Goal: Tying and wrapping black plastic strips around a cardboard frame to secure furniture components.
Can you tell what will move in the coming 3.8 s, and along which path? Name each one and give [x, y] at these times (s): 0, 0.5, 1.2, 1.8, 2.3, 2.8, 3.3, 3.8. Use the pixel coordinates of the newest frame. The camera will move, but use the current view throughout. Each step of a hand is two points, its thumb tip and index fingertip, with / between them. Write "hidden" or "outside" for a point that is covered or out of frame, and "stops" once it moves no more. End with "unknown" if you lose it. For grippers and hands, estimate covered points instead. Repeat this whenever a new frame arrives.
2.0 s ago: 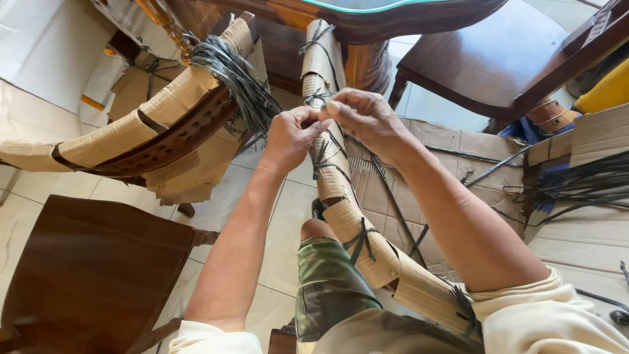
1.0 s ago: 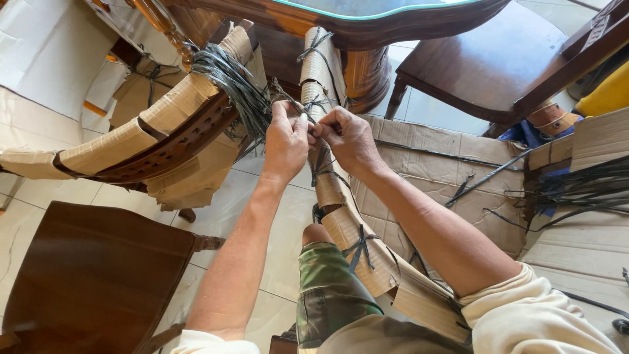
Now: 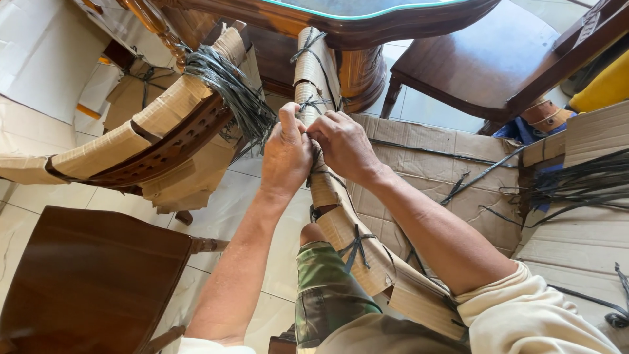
black plastic strip: [307, 134] [309, 139] [308, 139] [331, 118] stops
left hand: [302, 140]/[297, 107] [306, 147]/[306, 139] [293, 144]/[288, 146] [351, 130]/[330, 99] [541, 142]/[534, 97] [537, 189]/[523, 135] [541, 177]/[543, 122] [468, 122]/[472, 126]
right hand: [311, 134]/[313, 134] [309, 131]/[307, 134] [317, 132]/[320, 134] [342, 76]/[337, 69] [519, 84]/[458, 72] [467, 114]/[430, 136] [482, 120]/[446, 129] [439, 154]/[447, 97]

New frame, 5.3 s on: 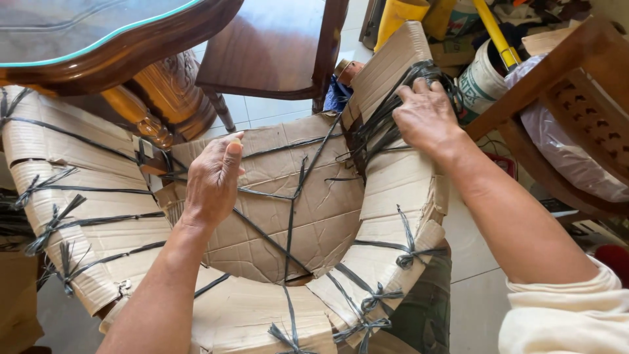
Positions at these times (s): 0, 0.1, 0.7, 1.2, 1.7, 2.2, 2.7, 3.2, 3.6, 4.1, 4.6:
black plastic strip: hidden hidden [372, 88] [383, 59] [271, 143] [258, 128] [237, 98] [264, 119] [270, 112] [267, 108] [280, 101]
left hand: [237, 143]/[246, 129] [240, 140]/[249, 128] [254, 149]/[259, 135] [271, 158]/[273, 149] [192, 92]/[205, 106] [242, 132]/[248, 140] [155, 97]/[172, 112] [241, 131]/[226, 110] [251, 141]/[255, 145] [236, 155]/[241, 156] [224, 156]/[223, 170]
right hand: [408, 118]/[406, 119] [403, 122]/[401, 124] [398, 89]/[405, 89] [416, 62]/[423, 64] [307, 145]/[310, 148] [259, 145]/[246, 90] [313, 84]/[308, 105] [294, 99]/[296, 119] [316, 68]/[309, 92] [354, 41]/[340, 62] [389, 22]/[378, 41]

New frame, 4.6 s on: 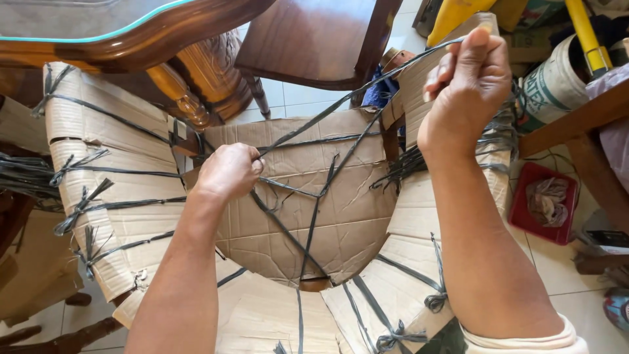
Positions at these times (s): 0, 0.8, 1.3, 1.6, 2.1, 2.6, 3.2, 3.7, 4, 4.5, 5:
black plastic strip: [329, 110] [301, 118] [350, 125] [360, 126] [360, 133] [377, 134] [413, 104] [488, 68] [495, 64] [494, 63] [478, 65]
left hand: [261, 159]/[259, 172] [289, 110]/[298, 117] [358, 126]/[367, 133] [368, 132]/[374, 140] [365, 143]/[369, 151] [387, 99]/[389, 114] [466, 38]/[448, 72] [498, 86]/[468, 82] [492, 84]/[471, 91] [478, 73]/[480, 69] [475, 52]/[470, 66]
right hand: [478, 34]/[459, 54] [581, 38]/[575, 26] [421, 149]/[421, 152] [413, 150]/[412, 149] [415, 147]/[414, 137] [430, 143]/[431, 153] [499, 94]/[505, 96] [506, 48]/[496, 69] [535, 42]/[519, 62] [537, 30]/[516, 63] [514, 64]/[500, 77]

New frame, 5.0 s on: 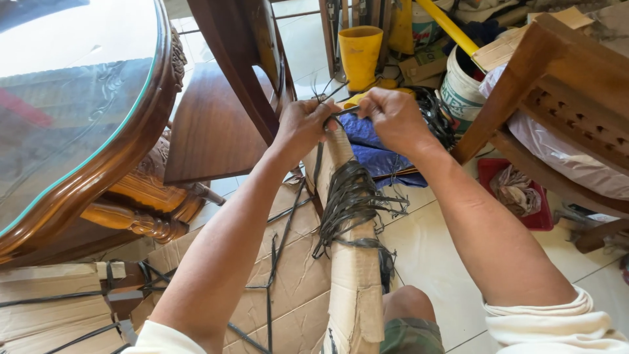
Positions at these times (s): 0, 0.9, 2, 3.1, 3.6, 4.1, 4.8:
black plastic strip: [339, 114] [326, 107] [325, 133] [327, 141] [340, 115] [341, 116] [329, 116]
left hand: [331, 104]/[337, 113] [344, 109]/[335, 131] [314, 95]/[312, 100] [332, 121]/[334, 136] [347, 119]/[348, 124] [350, 124]/[348, 127] [338, 122]/[343, 117]
right hand: [365, 105]/[361, 118] [399, 81]/[391, 82] [337, 119]/[337, 123] [378, 130]/[377, 142] [347, 91]/[342, 96] [346, 108]/[343, 106] [344, 101]/[336, 106]

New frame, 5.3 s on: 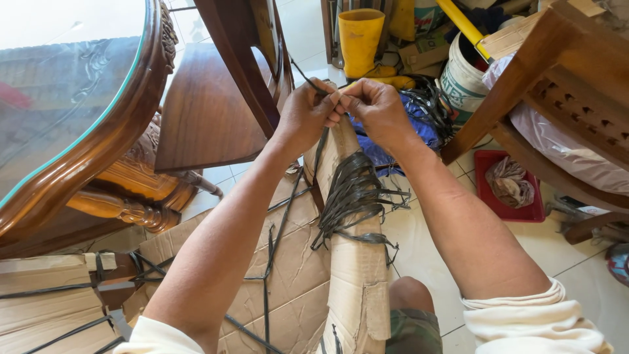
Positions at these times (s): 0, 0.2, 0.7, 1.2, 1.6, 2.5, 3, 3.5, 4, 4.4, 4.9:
black plastic strip: [329, 96] [329, 96] [338, 92] [339, 104] [342, 106] [321, 108] stops
black plastic strip: hidden hidden hidden hidden hidden hidden hidden hidden [347, 244] [263, 221] [286, 211]
bundle of black plastic strips: [354, 191] [354, 191] [354, 191] [354, 191] [354, 191] [354, 191] [368, 206] [376, 242] [349, 243] stops
left hand: [337, 95]/[337, 94] [336, 91]/[334, 90] [338, 106]/[312, 67] [336, 110]/[330, 78] [344, 114]/[342, 104] [319, 127]/[314, 132] [348, 187]/[350, 192] [359, 241]/[355, 231] [374, 282]/[360, 218] [141, 224]/[175, 243] [226, 231]/[224, 224]
right hand: [337, 98]/[339, 97] [344, 93]/[341, 95] [343, 98]/[340, 91] [348, 105]/[345, 104] [348, 95]/[346, 107] [379, 95]/[373, 99] [394, 171]/[374, 169] [397, 225]/[393, 225] [378, 232]/[370, 232] [407, 215]/[397, 230] [466, 153]/[472, 180]

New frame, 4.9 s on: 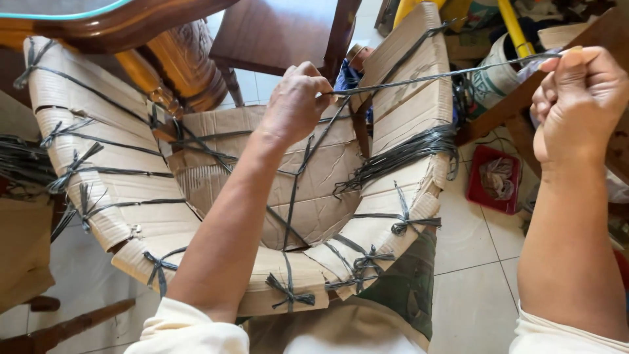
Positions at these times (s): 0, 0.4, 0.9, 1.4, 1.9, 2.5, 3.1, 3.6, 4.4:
black plastic strip: [403, 83] [402, 80] [377, 98] [362, 127] [379, 117] [416, 60] [415, 71] [434, 64] [439, 75]
left hand: [332, 99]/[330, 96] [322, 95]/[322, 103] [337, 106]/[341, 116] [344, 139]/[349, 144] [360, 122]/[359, 132] [424, 72]/[407, 81] [426, 62]/[421, 69] [439, 56]/[436, 68] [435, 69]/[436, 55]
right hand: [568, 47]/[565, 66] [526, 49]/[520, 64] [482, 95]/[467, 94] [378, 120]/[372, 122] [414, 118]/[393, 123] [459, 94]/[454, 105] [488, 73]/[479, 87] [482, 69]/[473, 83] [463, 68]/[457, 82]

